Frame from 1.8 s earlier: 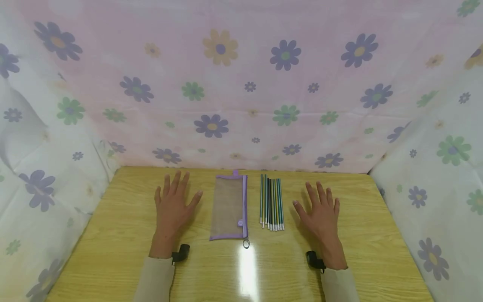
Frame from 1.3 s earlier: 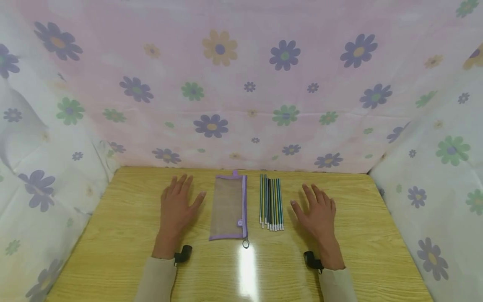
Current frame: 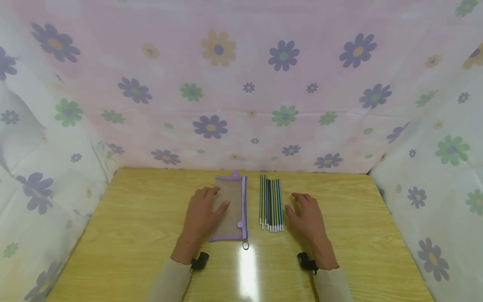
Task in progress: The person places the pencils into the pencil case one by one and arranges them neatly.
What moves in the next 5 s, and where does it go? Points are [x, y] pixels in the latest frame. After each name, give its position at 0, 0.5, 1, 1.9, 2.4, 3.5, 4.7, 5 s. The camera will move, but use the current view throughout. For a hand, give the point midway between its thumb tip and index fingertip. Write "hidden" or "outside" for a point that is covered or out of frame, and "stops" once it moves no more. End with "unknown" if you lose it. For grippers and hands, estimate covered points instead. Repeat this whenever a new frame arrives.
teal and black striped pencil: [281, 205] [281, 205] [281, 205] [281, 205] [282, 206] [267, 206] [255, 208] [253, 209]
left hand: [219, 195] [232, 200] [240, 199] [238, 200] [240, 201] stops
right hand: [285, 200] [280, 203] [277, 205] [276, 208] [278, 213] [264, 210] [253, 210] [250, 210]

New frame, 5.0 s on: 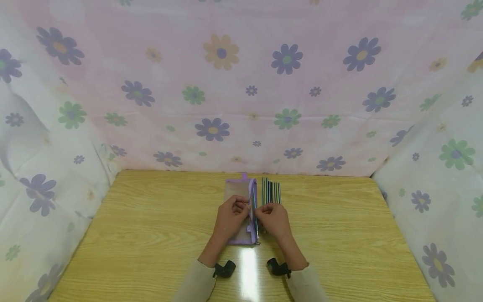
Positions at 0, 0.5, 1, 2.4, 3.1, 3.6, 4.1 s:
right hand: [252, 213] [250, 212] [250, 211] [277, 209] [277, 216] stops

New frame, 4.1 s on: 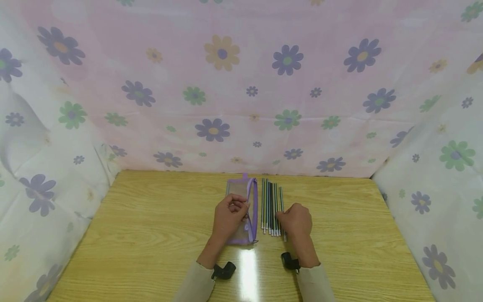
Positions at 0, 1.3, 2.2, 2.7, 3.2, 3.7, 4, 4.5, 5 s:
blue and black striped pencil: [283, 213] [273, 211] [263, 213] [258, 212] [254, 211] [251, 212] hidden hidden hidden
right hand: [278, 219] [268, 214] [258, 213] [253, 209] [249, 208] [248, 209] [248, 208] [257, 205] [267, 203]

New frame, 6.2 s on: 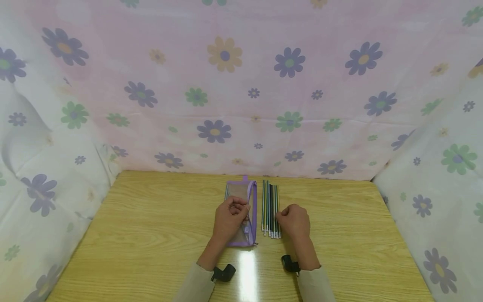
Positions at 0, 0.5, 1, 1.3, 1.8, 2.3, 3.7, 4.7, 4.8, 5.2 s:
yellow and black striped pencil: [278, 211] [280, 214] [276, 212] [270, 210] [262, 210] [257, 210] [256, 215] hidden hidden hidden
right hand: [274, 218] [277, 222] [273, 220] [266, 218] [257, 216] [251, 219] [253, 220] [255, 213] [259, 211] [274, 211]

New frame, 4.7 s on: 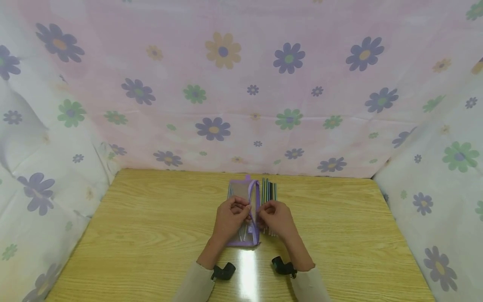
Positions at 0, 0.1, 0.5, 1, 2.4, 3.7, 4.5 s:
teal and black striped pencil: hidden hidden [276, 209] [275, 210] [266, 211] [254, 211] hidden
right hand: [255, 212] [258, 210] [274, 209] [270, 217] [263, 215] [250, 214] [255, 210]

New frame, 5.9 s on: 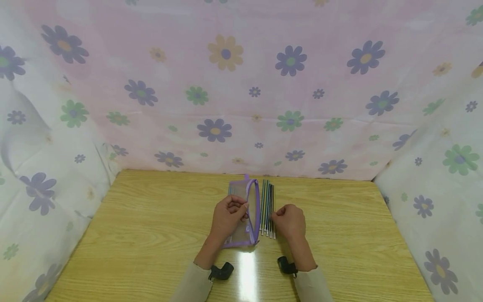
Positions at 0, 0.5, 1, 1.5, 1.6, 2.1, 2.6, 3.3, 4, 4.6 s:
yellow and black striped pencil: [274, 211] [277, 213] [277, 214] [277, 215] [276, 215] [266, 215] [261, 213] [256, 213] hidden hidden
right hand: [270, 217] [274, 222] [277, 222] [275, 223] [272, 223] [263, 220] [257, 218] [253, 214] [256, 213] [266, 212]

